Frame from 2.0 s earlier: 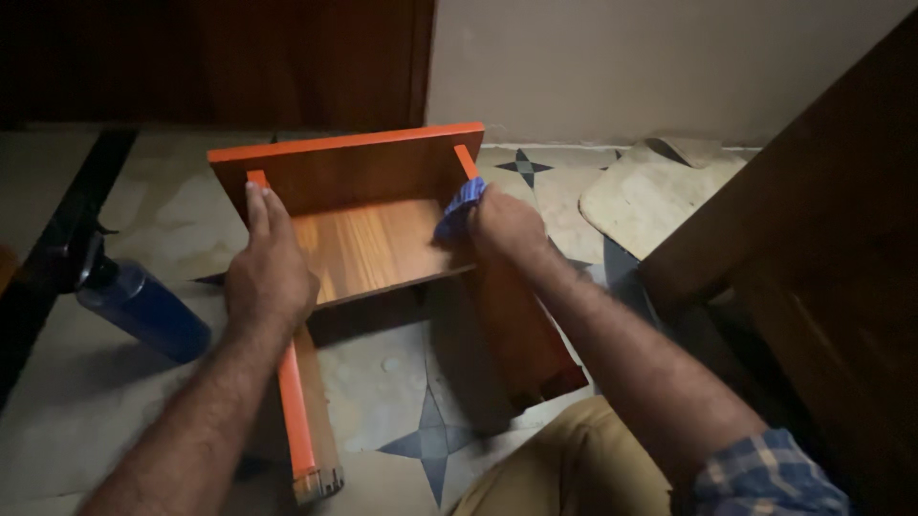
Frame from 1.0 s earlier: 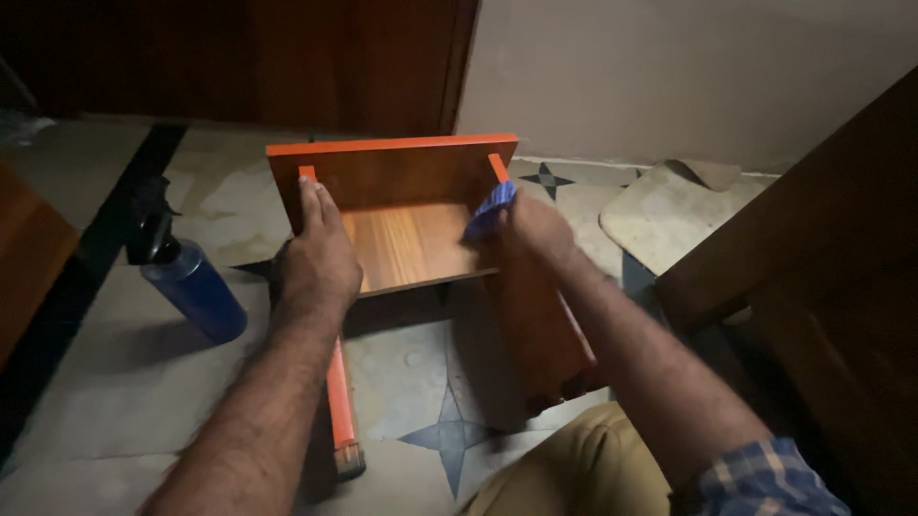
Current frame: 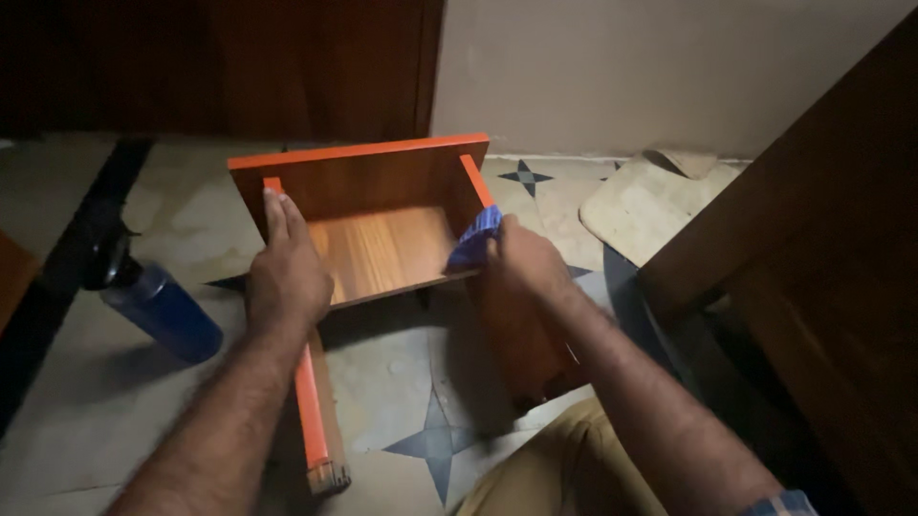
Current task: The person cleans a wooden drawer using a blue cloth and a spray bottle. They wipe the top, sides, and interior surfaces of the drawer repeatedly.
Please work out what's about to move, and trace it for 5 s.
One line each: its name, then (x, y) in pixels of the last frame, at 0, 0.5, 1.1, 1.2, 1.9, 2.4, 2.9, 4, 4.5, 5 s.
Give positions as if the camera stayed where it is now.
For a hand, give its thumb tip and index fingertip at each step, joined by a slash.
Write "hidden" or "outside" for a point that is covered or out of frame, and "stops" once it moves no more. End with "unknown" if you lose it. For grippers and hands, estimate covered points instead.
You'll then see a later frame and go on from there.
blue checked cloth: (475, 239) (457, 209) (463, 218) (458, 215) (471, 233) (463, 208) (468, 223) (454, 194) (455, 184) (458, 172)
left hand: (298, 264)/(276, 193) (307, 273)/(278, 196) (308, 274)/(280, 196) (309, 273)/(280, 196) (305, 270)/(279, 198) (303, 267)/(279, 197) (304, 271)/(276, 200) (300, 275)/(270, 199) (312, 232)/(280, 203) (309, 214)/(263, 174)
right hand: (491, 242)/(508, 234) (472, 206)/(480, 202) (480, 218)/(493, 215) (478, 217)/(485, 217) (487, 234)/(505, 236) (477, 207)/(494, 202) (484, 225)/(502, 217) (466, 200)/(483, 185) (464, 199)/(480, 179) (463, 176)/(480, 133)

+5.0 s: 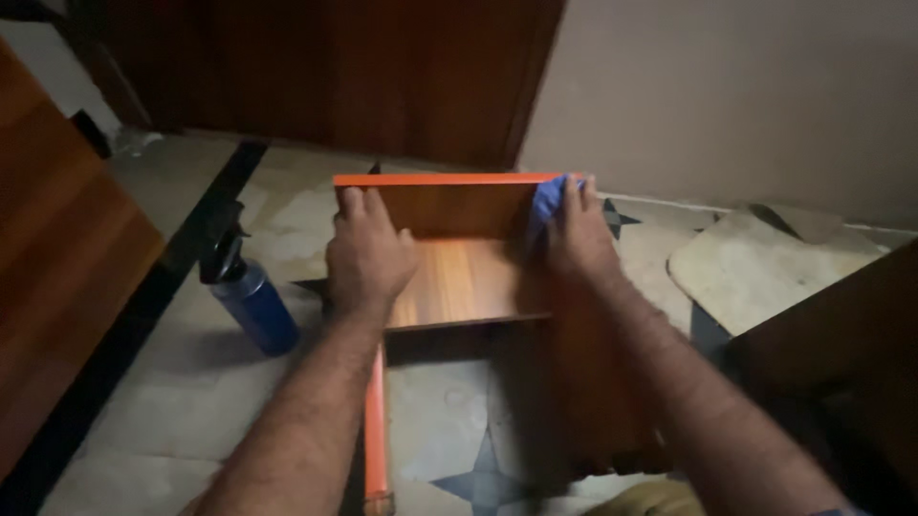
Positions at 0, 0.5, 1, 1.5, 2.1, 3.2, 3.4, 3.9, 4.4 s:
blue checked cloth: (549, 202) (513, 177) (504, 198) (421, 210) (501, 202) (505, 202) (494, 205) (429, 212) (503, 207)
left hand: (400, 228)/(365, 185) (409, 235)/(370, 176) (392, 225)/(370, 174) stops
right hand: (554, 207)/(579, 165) (460, 170)/(475, 172) (506, 162)/(507, 175) (415, 173)/(432, 180) (504, 161)/(513, 177) (512, 163)/(519, 178) (497, 164)/(505, 176) (426, 172)/(442, 182) (509, 167)/(518, 183)

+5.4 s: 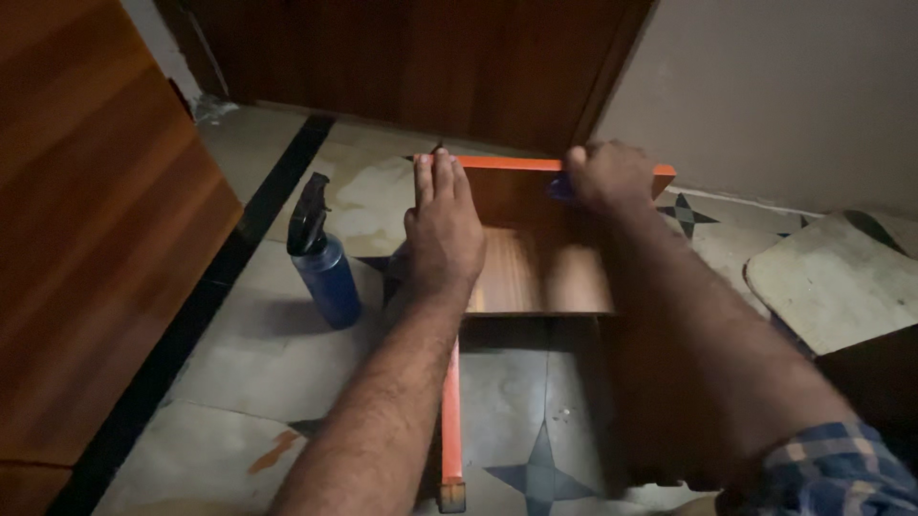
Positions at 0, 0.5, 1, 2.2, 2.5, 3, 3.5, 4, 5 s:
blue checked cloth: (562, 186) (499, 189) (539, 181) (475, 163) (470, 157) (444, 200) (458, 216) (442, 276) (559, 211)
left hand: (461, 204)/(450, 158) (460, 206)/(449, 157) (457, 202)/(448, 156) (463, 204)/(445, 159) (457, 198)/(440, 149) (454, 229)/(427, 214) (459, 260)/(423, 201) (470, 326)/(462, 283) (565, 195)/(545, 192)
right hand: (572, 148)/(587, 167) (508, 150)/(518, 172) (553, 137)/(571, 166) (547, 170)/(587, 134) (567, 232)/(597, 151) (560, 245)/(593, 150) (559, 248)/(591, 154) (559, 244)/(593, 151) (608, 215)/(591, 194)

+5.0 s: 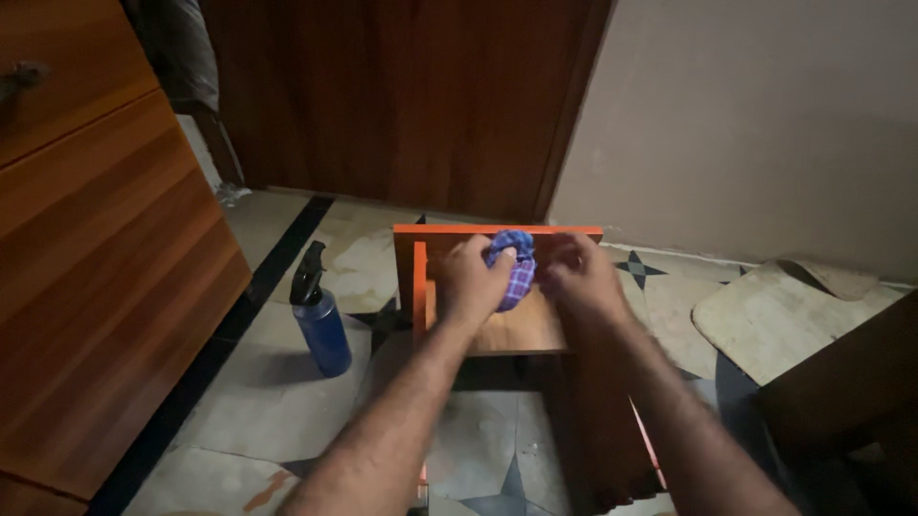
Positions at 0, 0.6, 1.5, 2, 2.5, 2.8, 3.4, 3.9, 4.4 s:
blue checked cloth: (512, 267) (494, 293) (479, 282) (530, 291) (521, 289) (519, 288) (532, 291) (497, 292) (501, 300)
left hand: (514, 253)/(502, 252) (461, 285)/(451, 265) (446, 293)/(420, 254) stops
right hand: (551, 269)/(538, 253) (535, 299)/(542, 266) (451, 323)/(468, 281) (520, 307)/(534, 281) (517, 305)/(529, 281) (506, 306)/(523, 280) (526, 310)/(541, 285) (489, 309)/(502, 279) (490, 327)/(502, 294)

